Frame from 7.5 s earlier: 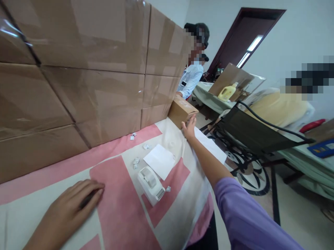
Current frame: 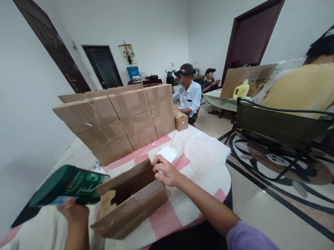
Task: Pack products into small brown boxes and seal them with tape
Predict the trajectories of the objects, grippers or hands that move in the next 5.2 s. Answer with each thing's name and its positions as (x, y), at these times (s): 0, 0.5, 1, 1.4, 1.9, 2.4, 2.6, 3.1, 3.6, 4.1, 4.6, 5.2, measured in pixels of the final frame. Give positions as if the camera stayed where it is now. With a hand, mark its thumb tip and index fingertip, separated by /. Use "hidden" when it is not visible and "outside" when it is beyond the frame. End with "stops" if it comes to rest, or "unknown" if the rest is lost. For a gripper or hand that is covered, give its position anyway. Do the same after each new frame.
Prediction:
long brown cardboard box: (131, 200) (138, 196) (140, 191) (132, 195) (132, 203) (135, 194) (134, 195) (132, 195) (129, 198) (131, 193) (134, 190) (112, 186)
green canister: hidden (98, 185) (97, 210) (113, 167) (130, 185) (142, 180) (143, 186) (135, 191) (133, 193) hidden hidden hidden
right hand: (156, 179)/(156, 177) (171, 173)/(168, 177) (169, 175)/(164, 177) (166, 176)/(159, 176) (164, 178)/(158, 177) (165, 177)/(160, 176) (164, 177)/(158, 177) (164, 177)/(158, 176) (163, 189)/(152, 177) (152, 177)/(153, 159) (155, 169)/(151, 163) (161, 160)/(163, 160)

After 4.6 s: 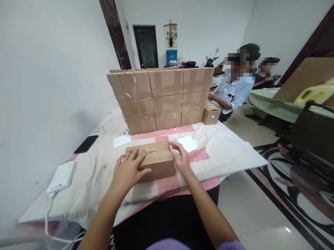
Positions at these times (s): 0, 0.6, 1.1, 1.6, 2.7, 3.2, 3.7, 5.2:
long brown cardboard box: (151, 161) (136, 151) stops
left hand: (148, 167)/(146, 152) (181, 160)/(184, 146) (184, 157)/(176, 139) (183, 157)/(176, 140) (182, 157)/(177, 141) (183, 158)/(177, 141) (183, 158)/(178, 141) (184, 155)/(178, 140)
right hand: (175, 150)/(172, 143) (180, 146)/(181, 147) (178, 145)/(180, 145) (181, 153)/(181, 156) (178, 156)/(179, 158) (179, 153)/(180, 154) unknown

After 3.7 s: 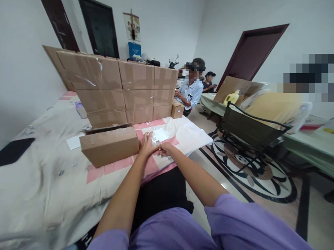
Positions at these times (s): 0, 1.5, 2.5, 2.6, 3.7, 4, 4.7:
left hand: (159, 146)/(153, 132) (159, 144)/(153, 132) (160, 147)/(151, 132) (160, 147)/(150, 132) (157, 145)/(150, 132) (158, 143)/(153, 134) (158, 143)/(158, 145)

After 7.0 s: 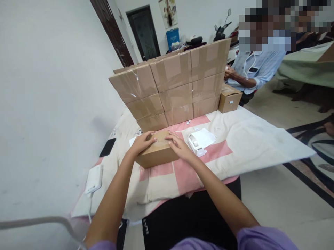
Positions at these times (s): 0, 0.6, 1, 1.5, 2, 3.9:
long brown cardboard box: (158, 149) (146, 140) stops
strip of clear tape: (161, 140) (159, 133) (159, 133) (159, 133) (159, 133) hidden
small white label: (188, 124) (188, 124) (188, 123) (178, 121) (175, 136) hidden
left hand: (156, 138)/(156, 134) (146, 121)/(147, 117) (157, 113)/(159, 112) (173, 122)/(175, 122) (164, 123)/(166, 125) (171, 120)/(170, 120)
right hand: (170, 142)/(165, 139) (194, 124)/(191, 124) (187, 118)/(187, 121) (181, 116)/(181, 120) (177, 132)/(176, 134) (244, 124)/(256, 118)

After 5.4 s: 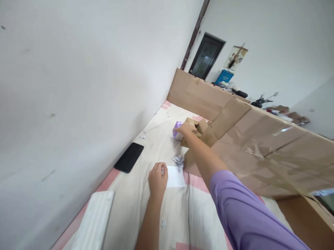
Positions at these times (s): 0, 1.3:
purple soft pack: (178, 131) outside
open brown cardboard box: (193, 131) outside
left hand: (164, 167)/(166, 167) (190, 165)/(184, 162)
right hand: (175, 130)/(189, 124) outside

